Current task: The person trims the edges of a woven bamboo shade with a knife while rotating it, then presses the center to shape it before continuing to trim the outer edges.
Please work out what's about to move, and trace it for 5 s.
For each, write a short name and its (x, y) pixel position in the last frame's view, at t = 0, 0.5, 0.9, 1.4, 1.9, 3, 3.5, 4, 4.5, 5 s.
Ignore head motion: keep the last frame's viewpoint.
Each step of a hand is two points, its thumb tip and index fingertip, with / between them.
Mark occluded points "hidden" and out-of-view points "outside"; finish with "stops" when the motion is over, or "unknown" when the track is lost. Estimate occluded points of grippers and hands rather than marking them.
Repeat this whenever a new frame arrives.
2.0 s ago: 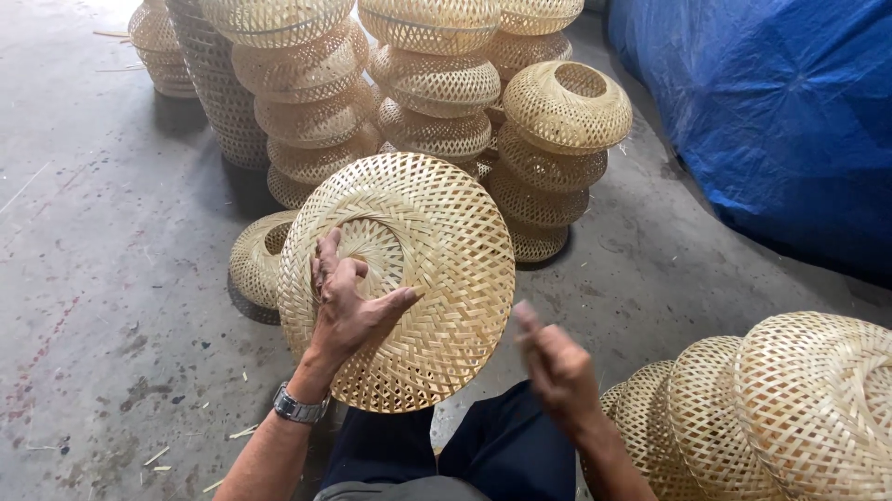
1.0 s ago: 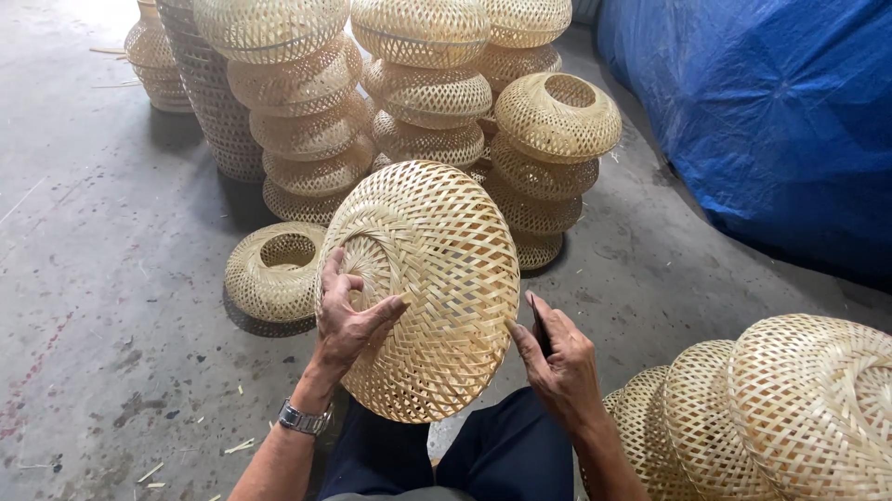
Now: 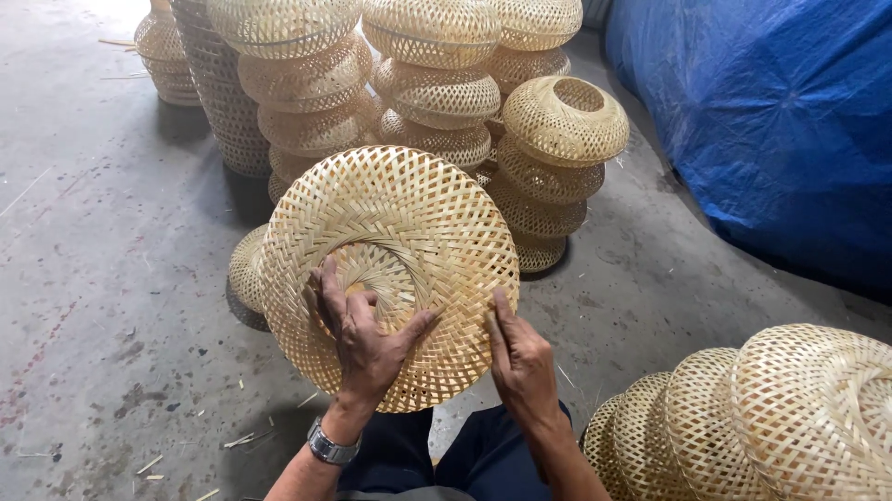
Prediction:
round woven bamboo shade: (390, 278) (382, 274) (387, 288) (403, 284) (422, 297) (428, 312) (425, 290) (427, 299) (418, 287) (425, 302)
long-handled knife: (510, 369) (499, 410) (508, 402) (545, 363) (553, 376) (576, 377) (583, 392) (533, 434) (499, 369) (566, 401)
left hand: (434, 318)/(378, 303) (440, 318)/(385, 308) (444, 326)/(391, 316) (451, 340)/(405, 305) (444, 350)/(414, 305) (444, 365)/(420, 317) (431, 349)/(401, 308) (429, 306)/(393, 298) (440, 316)/(404, 314) (450, 327)/(402, 319)
right hand: (489, 324)/(496, 287) (470, 331)/(485, 286) (503, 321)/(508, 297) (481, 338)/(484, 284) (489, 352)/(469, 315) (505, 361)/(500, 308) (570, 318)/(582, 289) (510, 369)/(531, 333) (478, 360)/(514, 306) (550, 330)/(564, 297)

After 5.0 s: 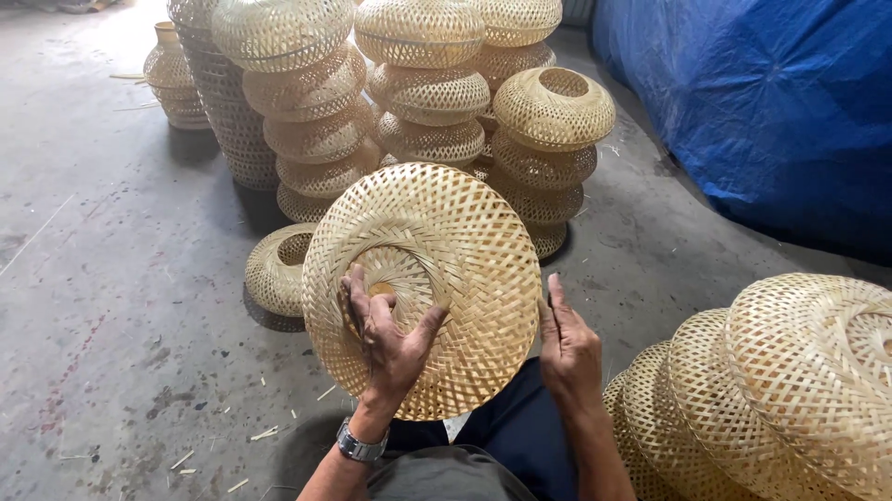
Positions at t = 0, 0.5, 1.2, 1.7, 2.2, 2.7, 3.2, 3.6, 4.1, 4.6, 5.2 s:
round woven bamboo shade: (421, 289) (420, 286) (425, 291) (430, 281) (405, 267) (386, 262) (385, 272) (399, 294) (416, 289) (427, 291) (431, 313)
long-handled knife: (562, 373) (567, 376) (540, 435) (527, 414) (517, 355) (498, 352) (499, 371) (560, 378) (583, 396) (545, 357) (533, 360)
left hand: (446, 311)/(401, 307) (459, 313)/(413, 293) (415, 296)/(384, 298) (410, 306)/(381, 293) (420, 306)/(372, 296) (416, 309)/(361, 301) (422, 313)/(364, 307) (426, 301)/(376, 295) (416, 290)/(373, 285) (408, 294)/(383, 288) (401, 310)/(388, 306)
right hand: (542, 307)/(553, 274) (489, 344)/(490, 283) (542, 366)/(528, 368) (492, 363)/(515, 324) (501, 351)/(521, 303) (479, 340)/(504, 291) (475, 334)/(491, 293) (502, 343)/(488, 309) (579, 318)/(596, 295) (495, 345)/(507, 300) (483, 359)/(497, 307)

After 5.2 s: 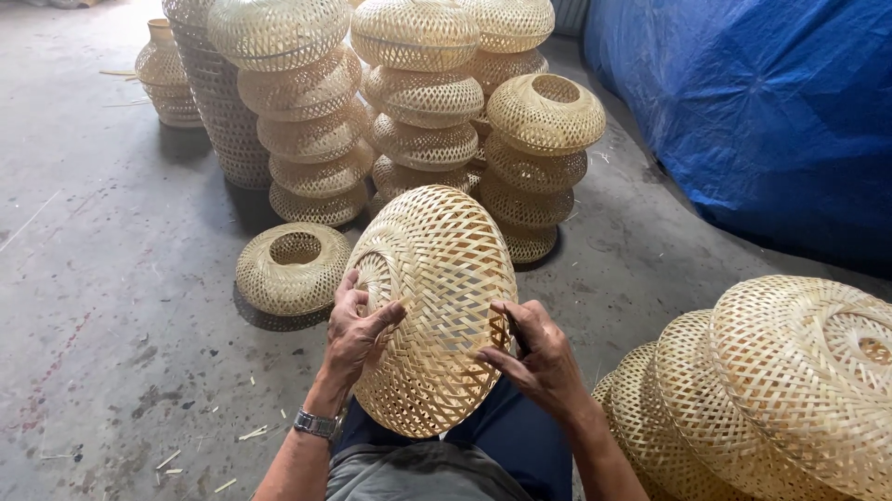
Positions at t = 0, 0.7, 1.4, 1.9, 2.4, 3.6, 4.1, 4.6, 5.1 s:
round woven bamboo shade: (429, 309) (432, 310) (422, 291) (417, 283) (420, 284) (405, 271) stops
long-handled knife: (530, 355) (536, 356) (534, 355) (528, 344) (527, 350) (549, 378) (522, 407) (526, 378) (524, 383)
left hand: (398, 306)/(385, 302) (402, 307)/(387, 298) (404, 284)/(375, 284) (416, 279)/(374, 276) (416, 279)/(380, 280) (430, 280)/(377, 266) (433, 278)/(380, 269) stops
right hand: (480, 354)/(495, 303) (483, 361)/(499, 310) (500, 326)/(507, 302) (500, 323)/(508, 308) (488, 338)/(494, 313) (484, 338)/(471, 298) (455, 368)/(445, 326) (463, 338)/(482, 285) (467, 338)/(450, 304)

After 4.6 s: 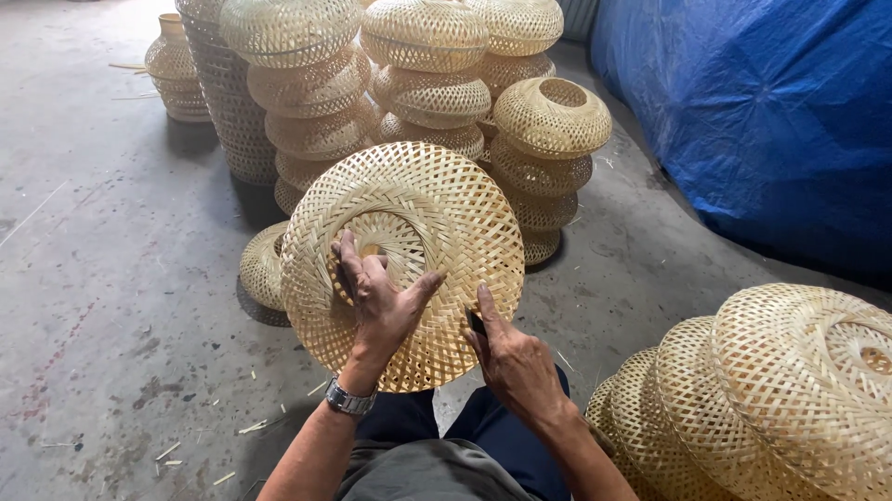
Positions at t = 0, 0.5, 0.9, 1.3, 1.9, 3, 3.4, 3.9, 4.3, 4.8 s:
round woven bamboo shade: (403, 266) (407, 270) (404, 265) (398, 255) (389, 242) (402, 262) (399, 254) (421, 280) stops
long-handled knife: (530, 379) (527, 383) (524, 372) (529, 368) (557, 379) (531, 376) (541, 379) (517, 376) (502, 387) (510, 396)
right hand: (467, 337)/(487, 285) (471, 337)/(456, 303) (475, 331)/(493, 284) (484, 330)/(504, 279) (486, 332)/(496, 278) (474, 340)/(492, 288) (471, 338)/(486, 282) (472, 345)/(472, 302) (455, 348)/(462, 300) (455, 349)/(451, 312)

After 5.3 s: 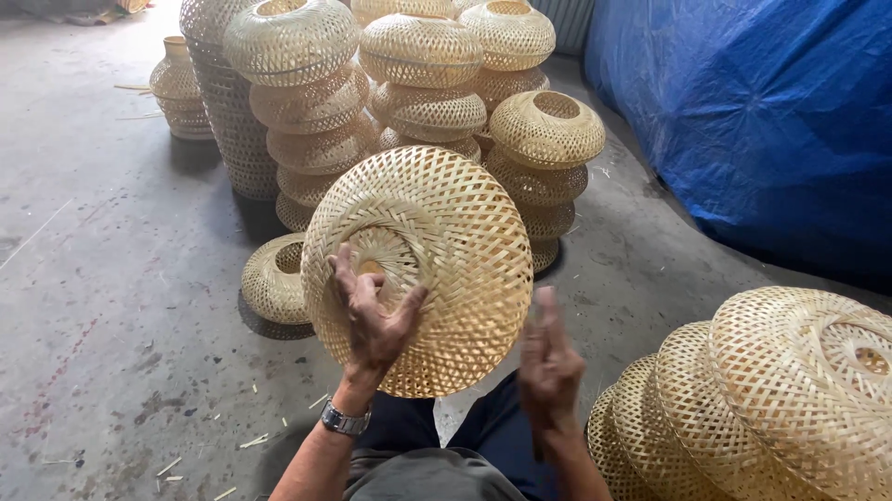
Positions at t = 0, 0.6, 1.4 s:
round woven bamboo shade: (417, 271) (430, 288) (428, 308)
long-handled knife: (537, 390) (553, 380) (582, 361)
right hand: (535, 325)/(548, 290) (524, 352)/(528, 323) (516, 352)/(515, 331)

